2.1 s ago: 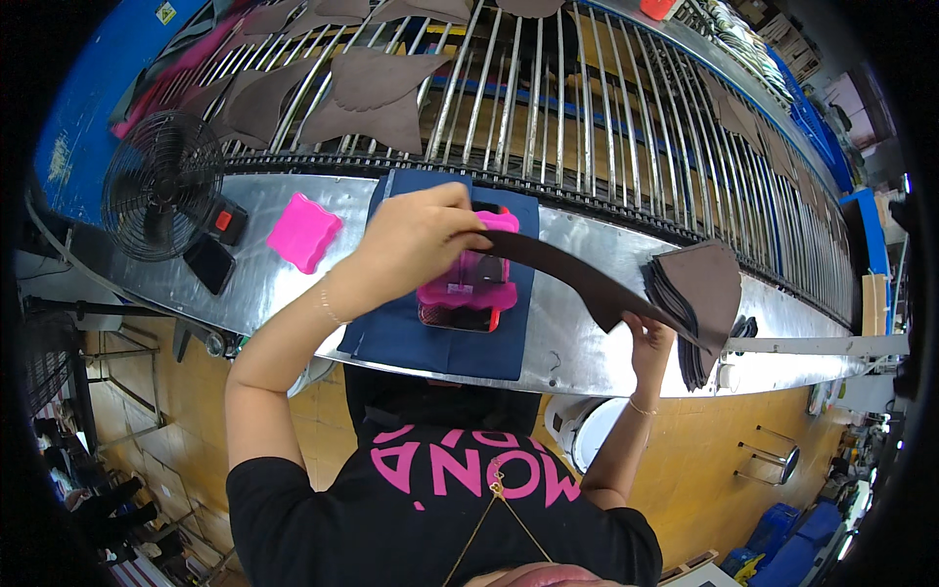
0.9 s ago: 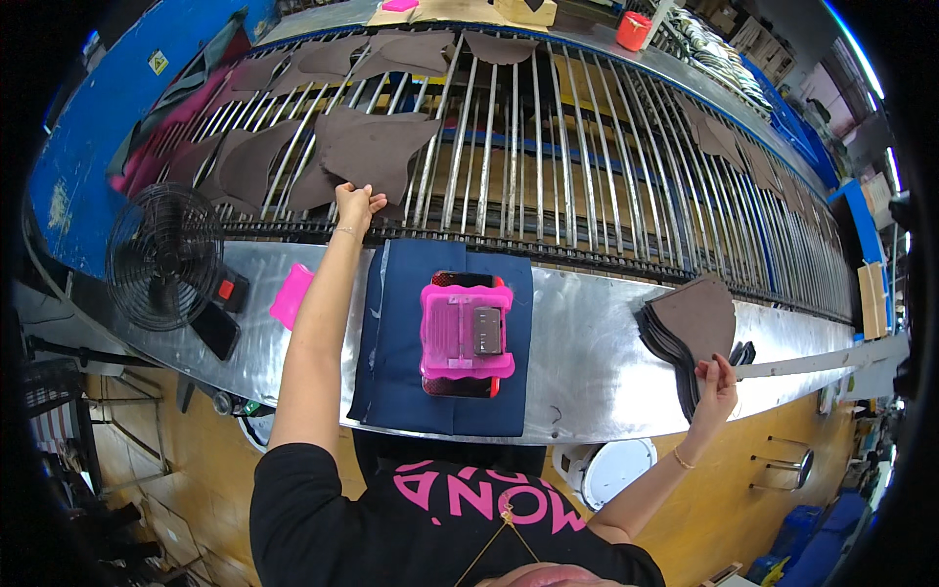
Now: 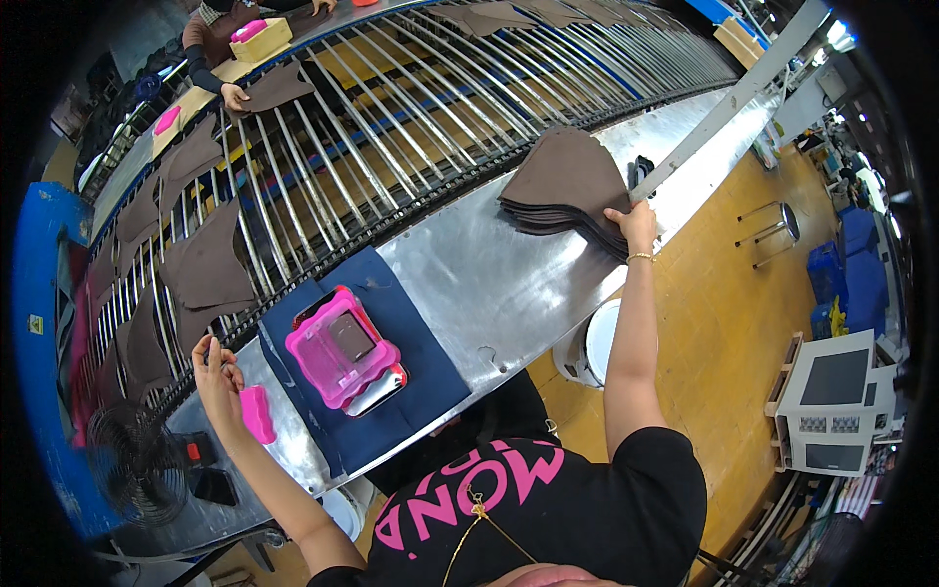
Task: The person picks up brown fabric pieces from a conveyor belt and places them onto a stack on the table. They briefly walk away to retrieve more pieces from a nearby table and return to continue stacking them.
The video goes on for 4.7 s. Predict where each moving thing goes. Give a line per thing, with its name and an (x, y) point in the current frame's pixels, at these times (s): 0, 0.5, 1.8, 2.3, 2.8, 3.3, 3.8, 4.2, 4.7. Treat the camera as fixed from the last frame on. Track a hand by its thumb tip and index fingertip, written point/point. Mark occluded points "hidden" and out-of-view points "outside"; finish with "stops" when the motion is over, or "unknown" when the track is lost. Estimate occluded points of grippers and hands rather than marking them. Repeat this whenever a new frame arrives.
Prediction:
brown fabric piece: (569, 173) (576, 169) (353, 279) (513, 185) (319, 177) (299, 212) stops
brown fabric piece: hidden hidden (572, 177) (572, 177) (572, 177) (572, 177) (572, 177) (544, 149) (250, 250)
left hand: (210, 338)/(209, 333) (211, 355)/(198, 341) (261, 380)/(256, 375) (373, 285)/(366, 278) (214, 419)/(218, 413) (228, 435)/(231, 428) (253, 388)/(254, 378) (244, 396)/(241, 384) (200, 380)/(197, 365)
right hand: (606, 213)/(634, 206) (634, 186)/(635, 187) (430, 283)/(425, 280) (574, 208)/(571, 192) (373, 172)/(376, 162) (447, 165)/(455, 150) (609, 215)/(630, 209) (597, 176)/(589, 148) (365, 285)/(357, 259)

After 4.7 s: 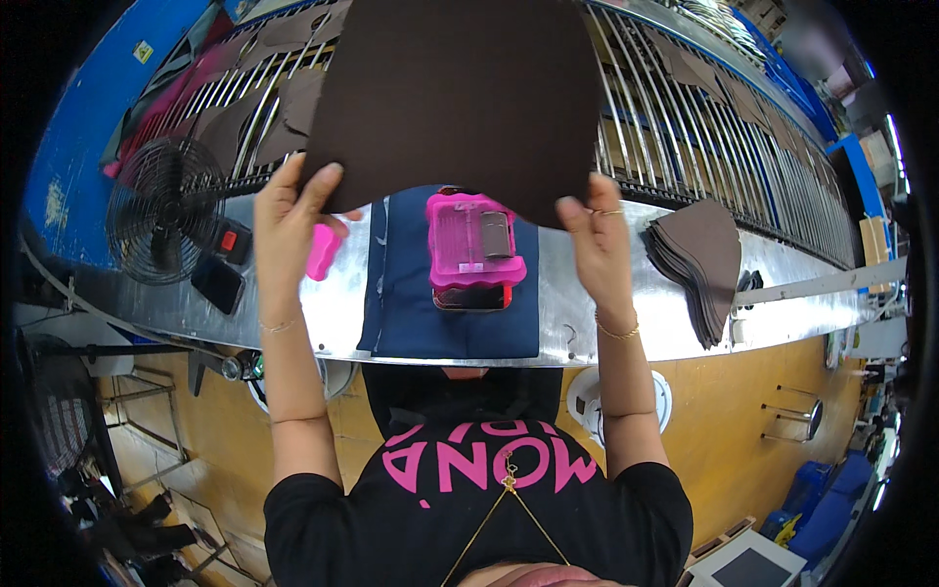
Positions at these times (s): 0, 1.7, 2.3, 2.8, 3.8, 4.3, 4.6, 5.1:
brown fabric piece: (455, 103) (565, 74) (431, 100) (412, 101) stops
brown fabric piece: (701, 247) (701, 247) (701, 247) (701, 247) (594, 91) (422, 126) (501, 195) (690, 211)
left hand: (329, 167)/(332, 154) outside (252, 257)/(226, 225) (343, 225)/(329, 175) (399, 169)/(374, 118) (266, 216)/(267, 206) (377, 219)/(375, 210) (590, 216)/(594, 162)
right hand: (557, 201)/(558, 177) (615, 121)/(623, 105) (472, 98)/(487, 95) (709, 279)/(733, 293) (681, 192)/(672, 185) (496, 227)/(497, 213) (563, 245)/(564, 236) (725, 274)/(725, 270)

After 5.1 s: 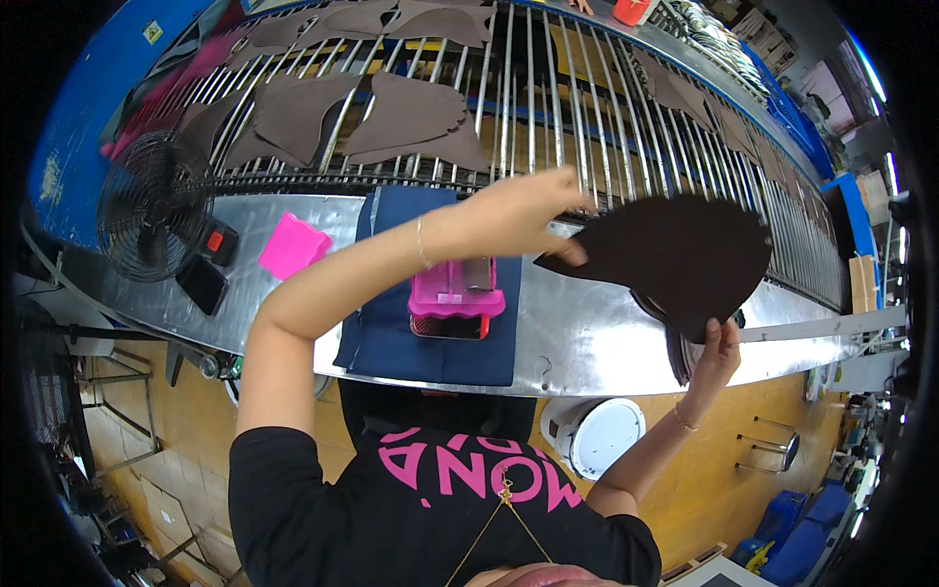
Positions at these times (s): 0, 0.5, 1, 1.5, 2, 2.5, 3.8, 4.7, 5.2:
brown fabric piece: (678, 257) (524, 80) (430, 104) (411, 107) (411, 107) (411, 107) (411, 107) hidden hidden
brown fabric piece: (686, 284) (686, 284) (686, 284) (729, 220) (450, 125) (454, 194) (493, 54) (391, 88) (391, 88)
brown fabric piece: hidden hidden hidden (685, 287) (685, 287) (685, 287) (685, 287) (685, 287) (702, 275)
left hand: (577, 256)/(586, 202) (460, 77)/(459, 60) (398, 116)/(377, 108) (415, 117)/(399, 88) (276, 202)/(275, 156) (305, 238)/(307, 225) (434, 86)/(426, 65) (372, 130)/(364, 148) (333, 175)/(336, 181)
right hand: (706, 317)/(707, 313) (714, 299)/(724, 298) (691, 337)/(711, 347) (748, 306)/(757, 293) (521, 243)/(530, 225) (523, 268)/(524, 254) (750, 314)/(750, 312) (689, 339)/(707, 345) (722, 323)/(723, 322)

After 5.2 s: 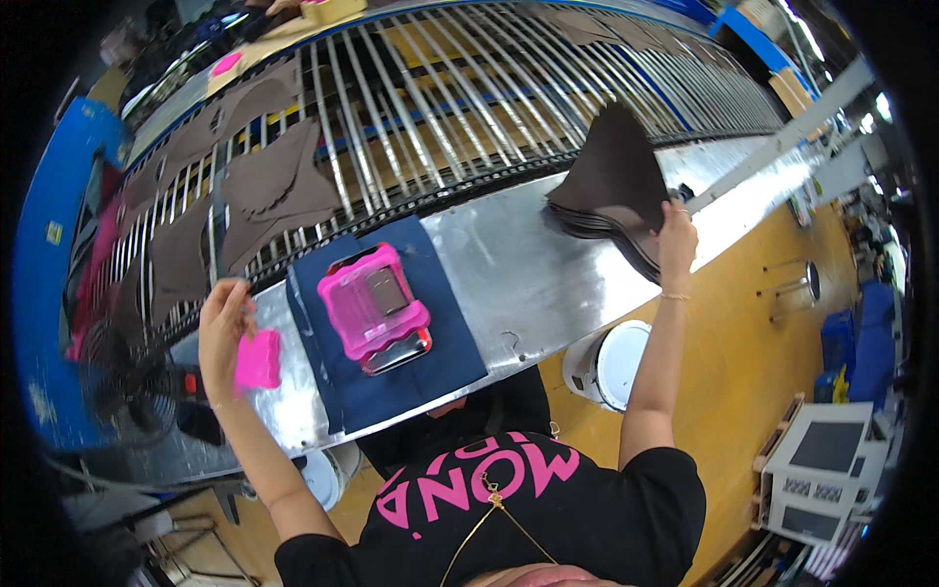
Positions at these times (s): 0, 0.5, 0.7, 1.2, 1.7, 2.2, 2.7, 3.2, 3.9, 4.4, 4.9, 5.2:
brown fabric piece: (616, 173) (314, 170) (279, 225) (422, 246) (575, 155) (423, 94) (378, 158) stops
brown fabric piece: hidden (614, 192) (614, 192) (614, 192) (614, 192) (614, 192) (614, 192) (614, 192) (453, 104) (268, 236) (450, 228) (550, 236)
left hand: (240, 283)/(246, 286) (210, 304)/(210, 294) (184, 354)/(184, 348) (311, 306)/(311, 299) (447, 235)/(433, 220) (338, 85)/(329, 72) (235, 240)/(226, 224) (225, 311)/(222, 295) (297, 260)/(269, 221) (200, 354)/(201, 350) (328, 295)/(327, 286) (426, 266)/(417, 264)
right hand: (664, 206)/(666, 204) (424, 242)/(436, 243) (380, 282)/(373, 270) (492, 268)/(490, 263) (650, 226)/(648, 217) (509, 126)/(510, 118) (458, 139)/(470, 130) (647, 235)/(667, 236) (569, 182)/(568, 147) (384, 278)/(381, 273) (517, 271)/(517, 266) (603, 272)/(611, 271)

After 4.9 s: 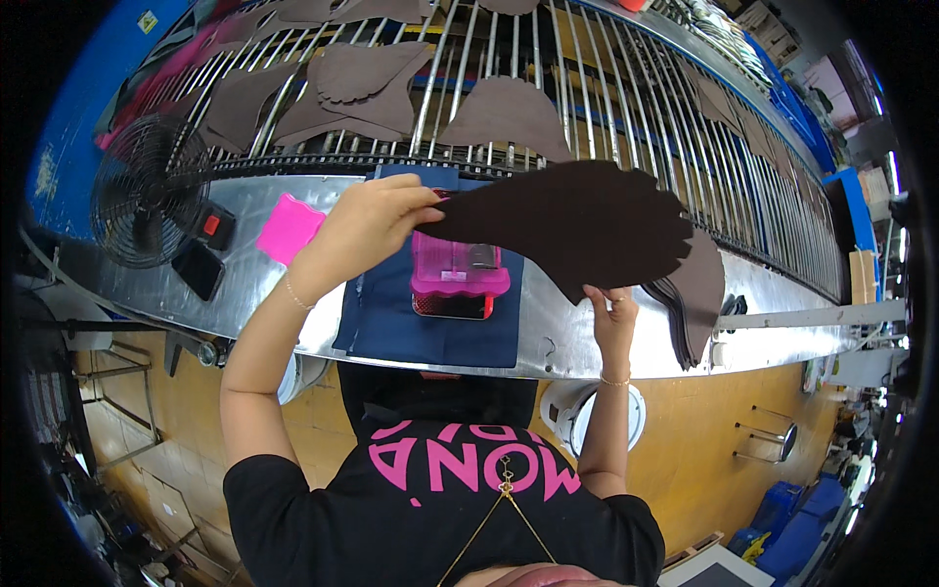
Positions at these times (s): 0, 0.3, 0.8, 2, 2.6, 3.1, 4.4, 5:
brown fabric piece: (572, 223) (650, 282) (624, 110) (473, 102) stops
brown fabric piece: (701, 279) (701, 279) (701, 279) (701, 279) (728, 283) (594, 123) (684, 242) (548, 72)
left hand: (428, 215)/(430, 207) (535, 243)/(527, 236) (537, 28)/outside (349, 180)/(347, 147) (341, 200)/(339, 163) (401, 171)/(390, 126) (568, 232)/(576, 199) (486, 64)/(477, 55)
right hand: (587, 290)/(590, 287) (652, 333)/(658, 337) (680, 155)/(688, 143) (688, 321)/(705, 333) (698, 319)/(705, 326) (647, 222)/(634, 205) (699, 320)/(703, 310) (701, 310)/(721, 312)

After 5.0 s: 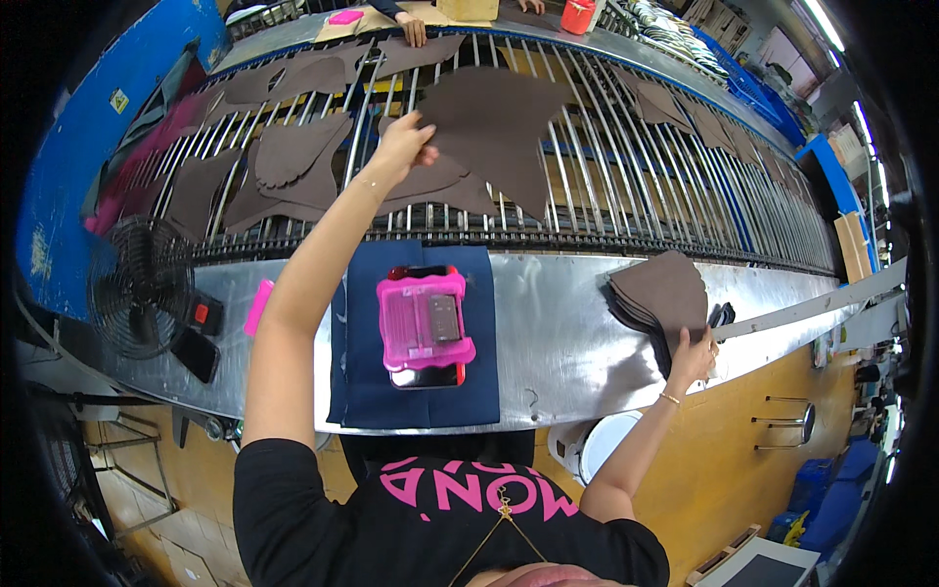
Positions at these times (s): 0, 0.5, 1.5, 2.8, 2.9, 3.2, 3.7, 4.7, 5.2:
brown fabric piece: (496, 125) (439, 155) (421, 153) (421, 153) (421, 153) (421, 153) (421, 153) hidden hidden
brown fabric piece: (665, 291) (665, 291) (665, 291) (399, 266) (426, 281) (540, 317) (644, 290) (403, 134) (391, 135)
brown fabric piece: hidden hidden hidden (665, 296) (665, 296) (665, 296) (665, 296) (665, 296) (683, 234)
left hand: (435, 128)/(427, 118) (398, 151)/(377, 154) (308, 206)/(304, 189) (263, 305)/(264, 292) (305, 307)/(309, 290) (430, 303)/(435, 291) (594, 284)/(617, 235) (382, 158)/(372, 162) (388, 180)/(383, 168)
right hand: (687, 329)/(709, 326) (681, 347)/(701, 354) (679, 342)/(694, 346) (483, 311)/(477, 301) (513, 313)/(506, 307) (597, 352)/(597, 338) (716, 336)/(719, 327) (683, 350)/(701, 355) (713, 318)/(716, 307)

